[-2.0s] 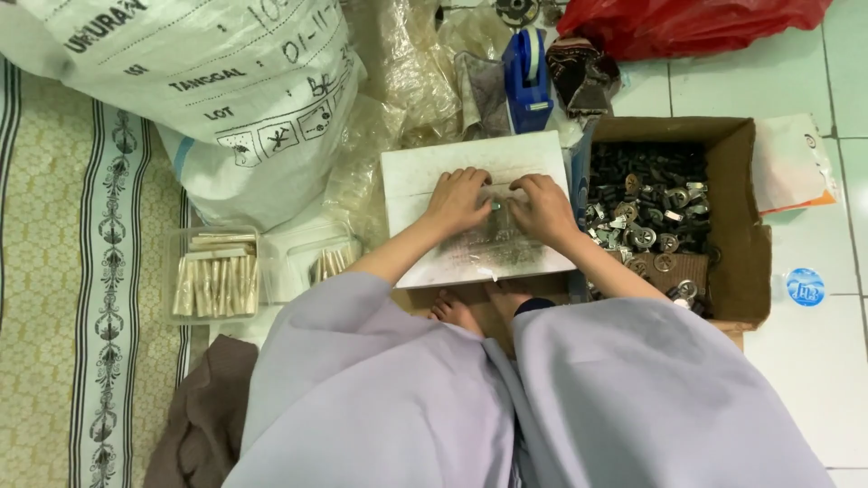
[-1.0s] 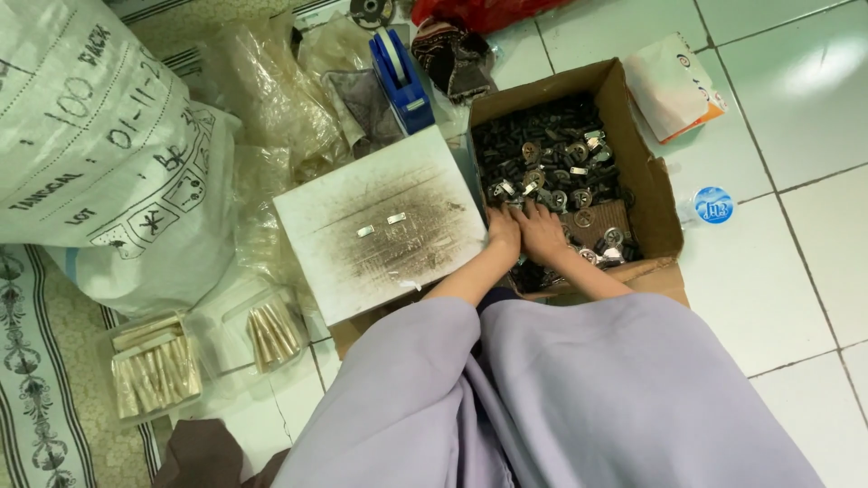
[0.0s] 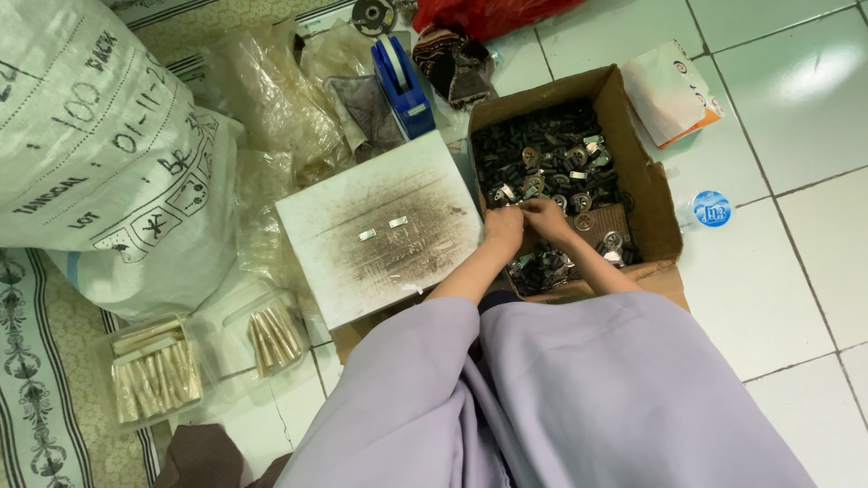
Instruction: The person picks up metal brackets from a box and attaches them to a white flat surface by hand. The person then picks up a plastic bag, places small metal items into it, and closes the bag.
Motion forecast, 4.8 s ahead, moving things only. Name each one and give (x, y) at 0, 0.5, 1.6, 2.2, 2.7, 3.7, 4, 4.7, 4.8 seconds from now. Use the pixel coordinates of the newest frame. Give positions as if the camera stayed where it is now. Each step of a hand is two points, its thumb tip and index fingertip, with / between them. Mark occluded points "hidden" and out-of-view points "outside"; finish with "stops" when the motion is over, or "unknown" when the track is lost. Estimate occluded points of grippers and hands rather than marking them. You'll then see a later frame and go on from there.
left hand: (511, 220)/(513, 222) (509, 231)/(505, 224) (425, 204)/(423, 192) (412, 205)/(405, 197) (413, 205)/(406, 193) (516, 215)/(515, 209) (504, 230)/(499, 224) (518, 187)/(515, 179) (521, 177)/(517, 170)
right hand: (516, 211)/(515, 206) (525, 217)/(531, 208) (429, 204)/(427, 191) (443, 189)/(441, 184) (442, 189)/(441, 176) (518, 223)/(519, 203) (515, 221)/(516, 214) (519, 181)/(521, 173) (519, 176)/(521, 167)

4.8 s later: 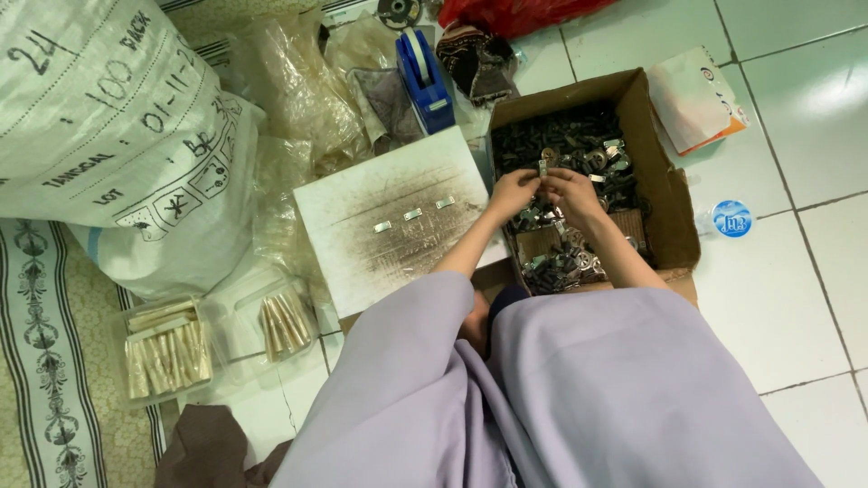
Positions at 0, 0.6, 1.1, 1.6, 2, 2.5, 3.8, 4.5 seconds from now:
small silver metal bracket: (542, 169) (532, 158) (438, 186) (430, 205) (432, 212) (434, 212) (413, 225) (413, 225)
left hand: (542, 178)/(537, 171) (534, 162)/(530, 165) (431, 199)/(430, 204) (429, 213)/(421, 224) (429, 222)/(423, 210) (437, 222)/(431, 204) (522, 219)/(519, 218) (519, 212)/(515, 209)
right hand: (540, 177)/(542, 169) (535, 162)/(535, 170) (446, 190)/(442, 183) (445, 203)/(440, 198) (445, 208)/(441, 201) (444, 217)/(440, 207) (531, 221)/(539, 203) (534, 215)/(532, 208)

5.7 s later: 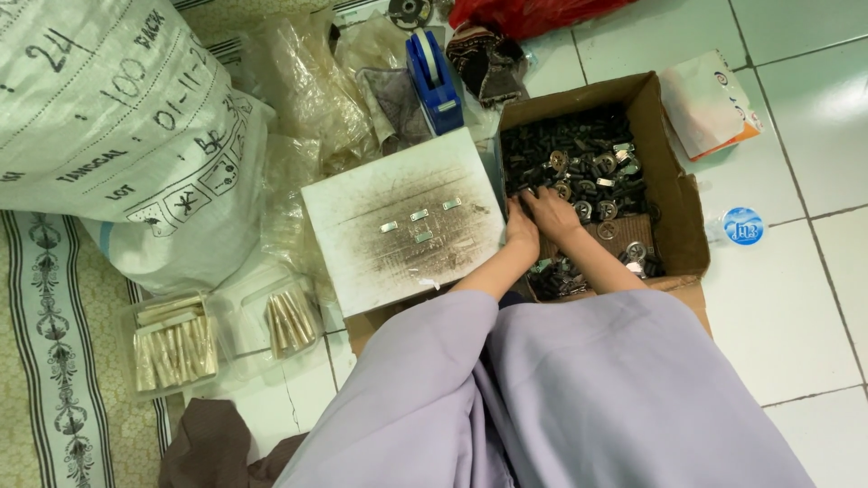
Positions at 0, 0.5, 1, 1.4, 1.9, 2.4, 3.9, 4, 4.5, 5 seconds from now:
small silver metal bracket: hidden hidden hidden hidden hidden hidden (547, 180) (540, 176) (451, 215) (466, 215)
left hand: (534, 232)/(526, 220) (533, 231)/(524, 217) (534, 234)/(528, 225) (536, 225)/(531, 215) (535, 227)/(529, 218) (534, 229)/(529, 219) (547, 183)/(544, 176) (541, 177)/(538, 171) (455, 224)/(449, 213) (461, 221)/(465, 204)
right hand: (536, 206)/(530, 196) (557, 185)/(560, 178) (546, 203)/(542, 186) (541, 207)/(539, 196) (546, 202)/(544, 195) (552, 207)/(553, 199) (548, 185)/(547, 174) (540, 180)/(540, 168) (461, 218)/(459, 209) (483, 216)/(478, 212)

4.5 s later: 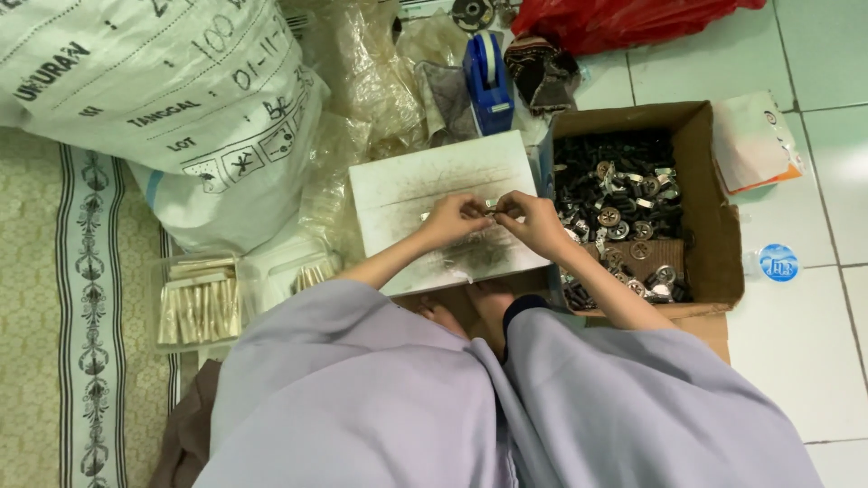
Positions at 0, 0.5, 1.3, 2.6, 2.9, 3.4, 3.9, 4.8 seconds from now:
small silver metal bracket: (490, 211) (501, 214) (506, 221) (494, 230) stops
left hand: (491, 221)/(486, 210) (496, 220)/(502, 204) (506, 234)/(511, 197) (577, 237)/(588, 226) (564, 257)/(564, 249) (562, 248)/(557, 244) (570, 253)/(565, 248) (564, 252)/(558, 244)
right hand: (498, 215)/(497, 207) (516, 218)/(512, 213) (512, 231)/(509, 211) (589, 218)/(589, 213) (580, 246)/(586, 230) (584, 245)/(595, 221) (591, 246)/(600, 232) (599, 246)/(605, 235)

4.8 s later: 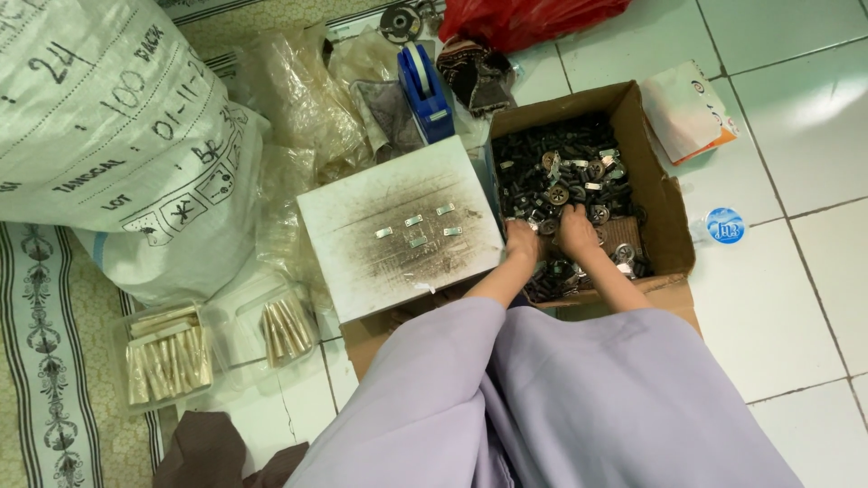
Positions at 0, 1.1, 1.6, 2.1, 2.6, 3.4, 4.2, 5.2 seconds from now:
small silver metal bracket: hidden (549, 196) (552, 191) (552, 187) (559, 182) (555, 188) (556, 189) (548, 180)
left hand: (531, 239)/(525, 232) (546, 196)/(543, 196) (551, 183)/(540, 191) (556, 182)/(545, 188) (555, 185)/(551, 178) (556, 186)/(552, 183) (553, 189)/(547, 186) (552, 178)/(547, 168)
right hand: (564, 227)/(568, 216) (567, 196)/(562, 197) (561, 193)/(559, 192) (554, 188)/(556, 185) (565, 181)/(560, 182) (556, 192)/(553, 189) (562, 185)/(560, 184) (554, 183)/(553, 178)

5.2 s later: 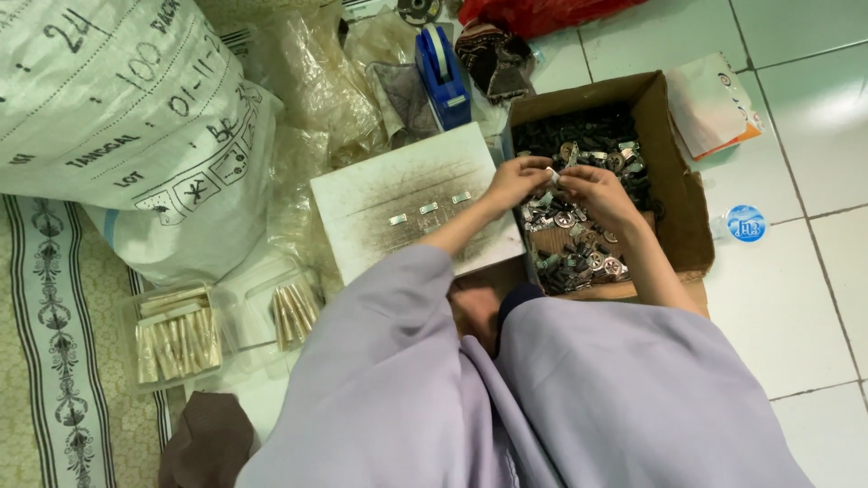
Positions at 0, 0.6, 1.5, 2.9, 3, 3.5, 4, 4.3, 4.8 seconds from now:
small silver metal bracket: (552, 175) (416, 207) (422, 215) (425, 220) (425, 221) (429, 223) (436, 223) stops
left hand: (556, 173)/(551, 163) (421, 218)/(416, 213) (425, 224)/(420, 213) (427, 235)/(423, 218) (425, 235)/(420, 219) (436, 230)/(435, 222) stops
right hand: (557, 179)/(556, 173) (427, 212)/(424, 208) (433, 218)/(430, 206) (433, 217)/(434, 215) (435, 209)/(435, 206) (451, 176)/(457, 189) (455, 180)/(453, 179) (458, 172)/(457, 169) (477, 213)/(479, 212)

